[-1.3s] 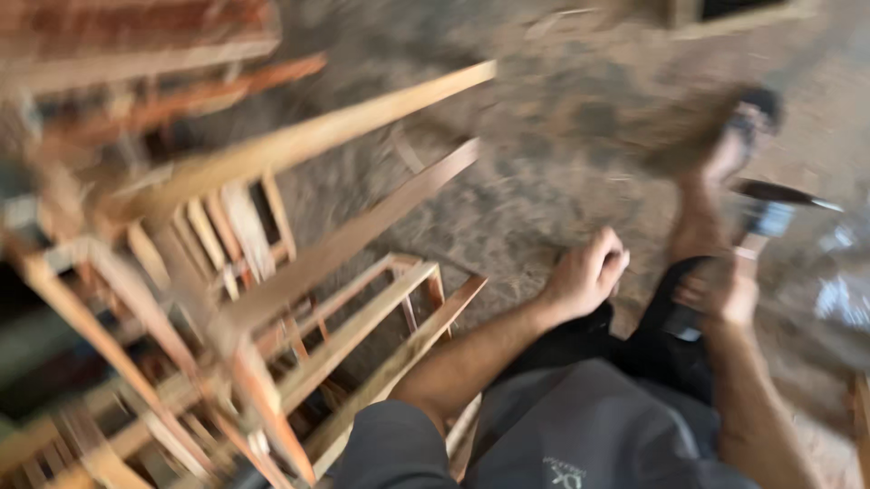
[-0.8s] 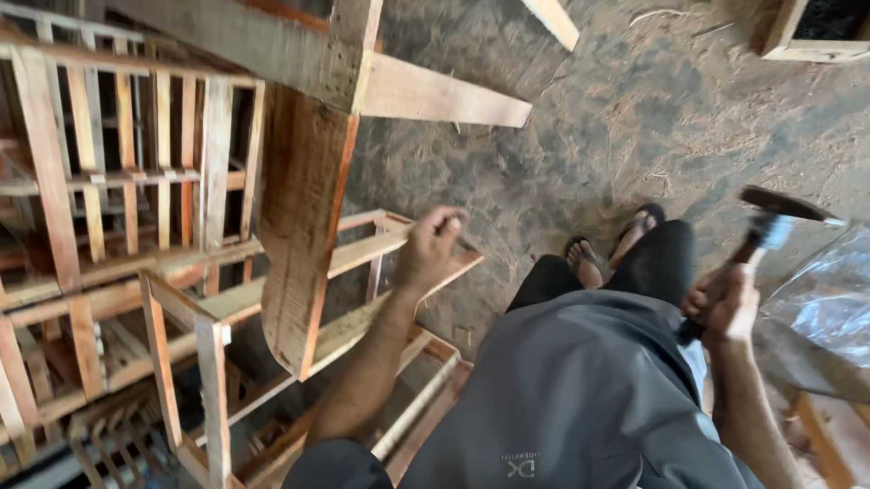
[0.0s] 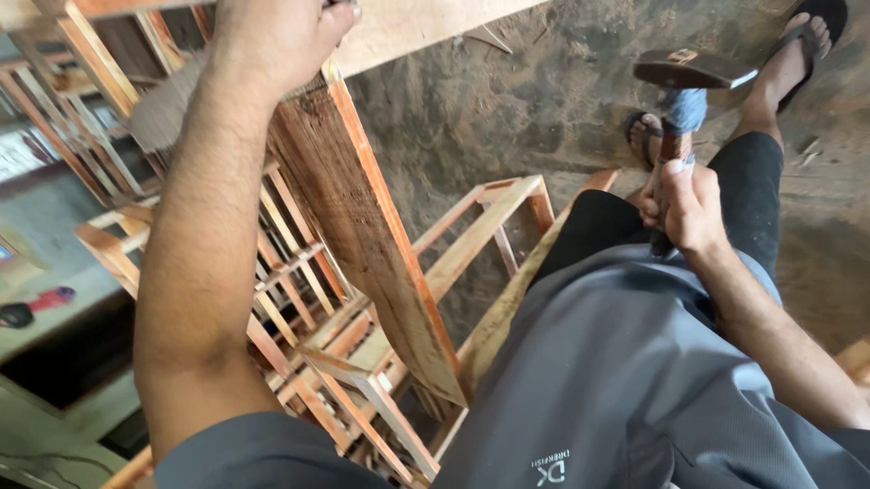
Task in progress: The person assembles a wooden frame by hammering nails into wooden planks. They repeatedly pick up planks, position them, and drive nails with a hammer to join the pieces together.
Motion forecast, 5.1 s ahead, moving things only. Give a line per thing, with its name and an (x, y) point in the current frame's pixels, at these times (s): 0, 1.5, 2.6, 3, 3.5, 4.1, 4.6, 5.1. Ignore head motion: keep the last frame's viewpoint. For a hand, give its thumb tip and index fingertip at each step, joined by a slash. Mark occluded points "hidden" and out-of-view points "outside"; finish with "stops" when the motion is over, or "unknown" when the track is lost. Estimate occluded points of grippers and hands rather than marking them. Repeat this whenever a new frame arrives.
hammer with blue-taped neck: (676, 143) (442, 97) (668, 99) (616, 84) (459, 94) (433, 107) (508, 68) (534, 97)
left hand: (360, 13)/(338, 3) (350, 45)/(340, 47) outside outside outside outside outside/(294, 0) (313, 44)/(321, 52)
right hand: (677, 159)/(652, 188) (461, 107)/(447, 164) (538, 78)/(505, 125) (471, 133)/(481, 170) (487, 109)/(472, 133) (449, 118)/(458, 148) (509, 91)/(471, 120) (511, 126)/(480, 153)

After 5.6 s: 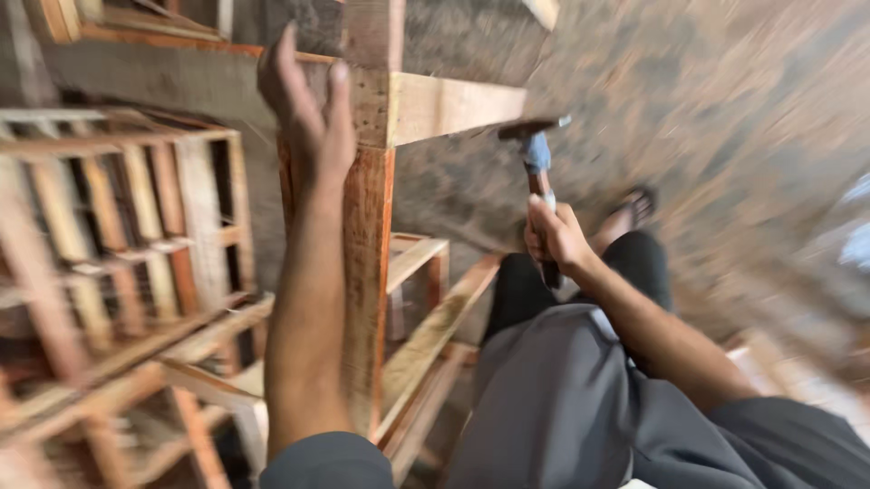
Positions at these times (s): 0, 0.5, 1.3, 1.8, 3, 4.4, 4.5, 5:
hammer with blue-taped neck: (540, 185) outside outside outside outside outside outside outside
wooden frame with curved side board: (364, 136) (389, 107) (367, 19) outside outside outside outside outside
left hand: (338, 73)/(289, 37) (340, 242)/(337, 250) (420, 213)/(437, 247) (429, 129)/(443, 157) outside outside outside outside
right hand: (539, 199)/(537, 228) (568, 24)/(581, 44) outside outside outside outside outside outside

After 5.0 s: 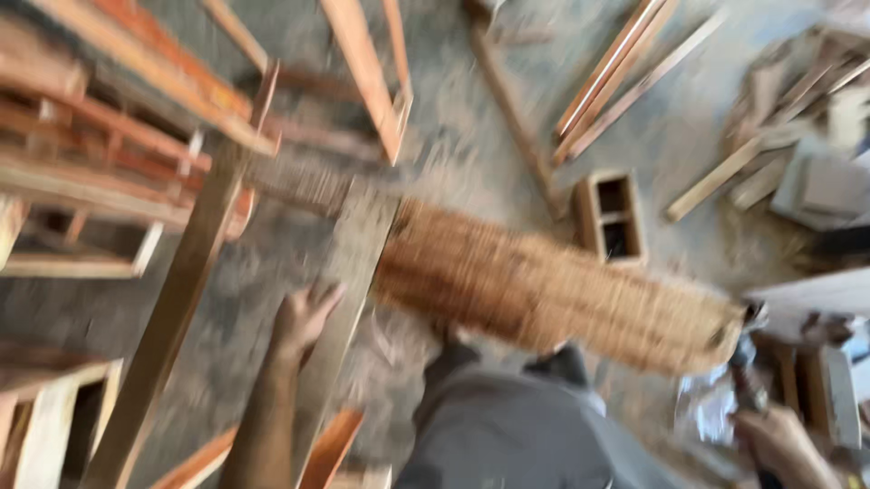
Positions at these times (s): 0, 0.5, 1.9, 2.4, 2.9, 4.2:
hammer with blue-taped neck: (748, 387) (691, 253) (711, 329) (684, 249) (690, 271) (815, 229)
wooden frame with curved side board: (381, 251) (312, 231) (461, 312) stops
long orange wooden batten: (618, 79) (618, 79) hidden hidden hidden (779, 139)
left hand: (339, 289)/(335, 288) (266, 282)/(261, 308) (663, 277)/(650, 272) (566, 192)/(549, 182) unknown
right hand: (724, 411)/(737, 431) (689, 286)/(697, 297) (710, 348)/(712, 358) (683, 260)/(679, 261) (693, 277)/(690, 283) (838, 262)/(825, 260)

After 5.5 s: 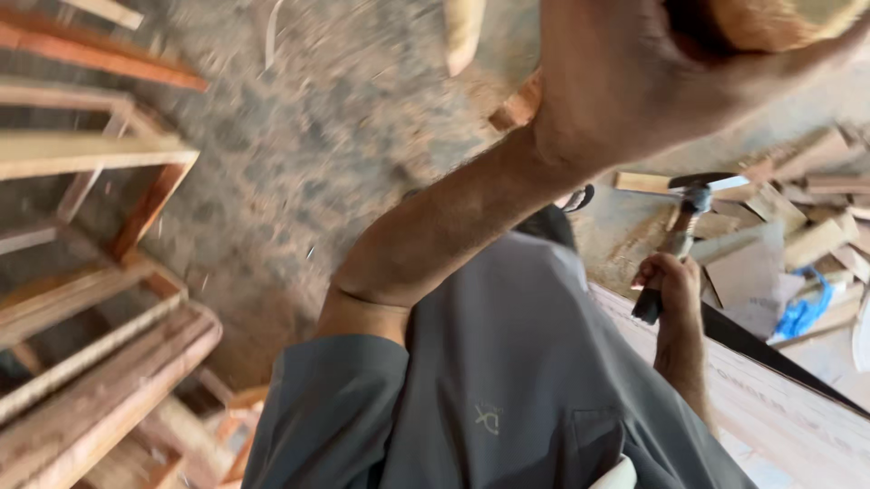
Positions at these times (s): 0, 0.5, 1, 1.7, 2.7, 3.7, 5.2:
hammer with blue-taped neck: (678, 238) (696, 151) outside outside outside outside outside
wooden frame with curved side board: (462, 34) (462, 34) (462, 34) (462, 34) outside outside outside
right hand: (657, 255)/(653, 259) (666, 182)/(659, 195) outside outside outside outside outside

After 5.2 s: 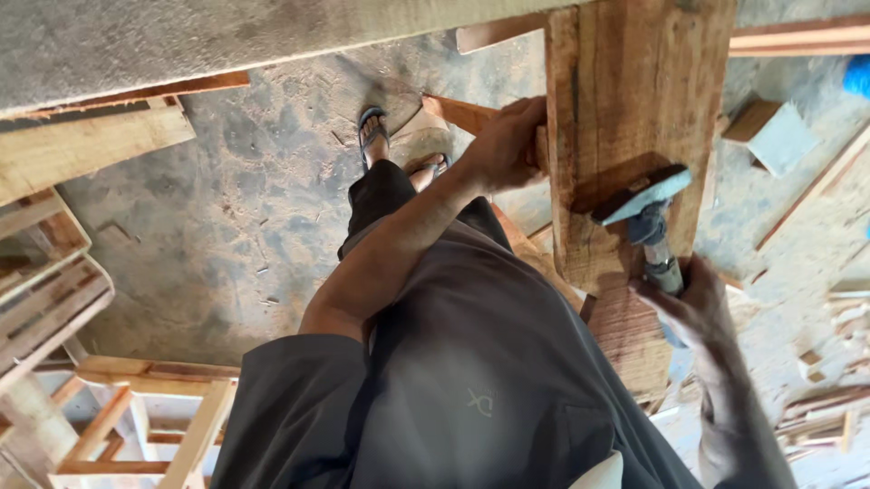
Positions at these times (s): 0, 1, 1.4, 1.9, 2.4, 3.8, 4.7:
hammer with blue-taped neck: (657, 251) (652, 249) (637, 263) (578, 309) (440, 271) (445, 214) (442, 209)
wooden frame with curved side board: (585, 41) (586, 44) (622, 24) stops
long orange wooden batten: (489, 125) (516, 128) (520, 141) (515, 153) (492, 134) stops
left hand: (554, 164)/(564, 103) (529, 32)/(569, 23) (528, 33)/(568, 55) (522, 30)/(557, 60) outside/(535, 40) outside/(535, 26) outside/(532, 30)
right hand: (634, 286)/(659, 272) (632, 287)/(661, 273) (634, 298)/(667, 285) (551, 345)/(549, 353) (434, 288)/(402, 276) (442, 231)/(398, 203) (439, 233)/(392, 206)

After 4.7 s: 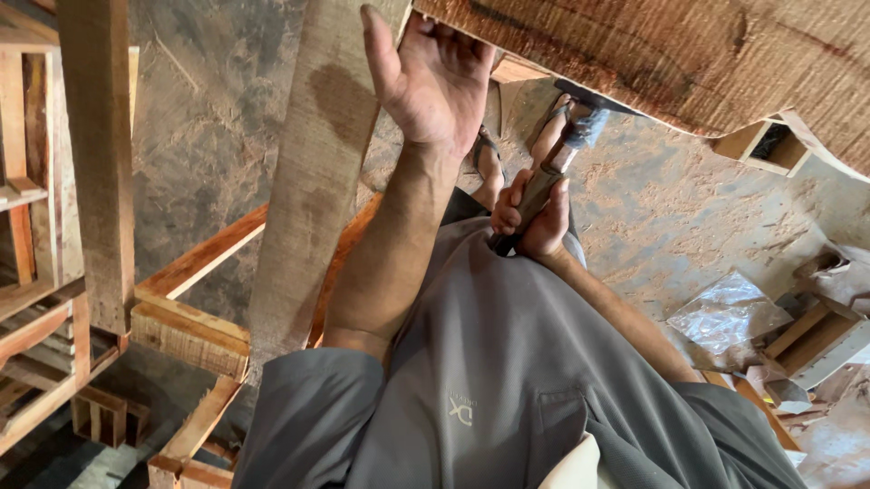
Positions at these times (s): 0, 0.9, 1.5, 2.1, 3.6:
hammer with blue-taped neck: (557, 160) (562, 154) (623, 179) (637, 121) (638, 315)
long orange wooden batten: (514, 69) (514, 68) (546, 57) (574, 41) (474, 43)
left hand: (366, 23)/outside (371, 19)/outside (406, 17)/outside (433, 5)/outside outside
right hand: (573, 182)/(520, 198) (575, 177)/(527, 194) (641, 201)/(686, 194) (670, 129)/(739, 123) (627, 320)/(623, 327)

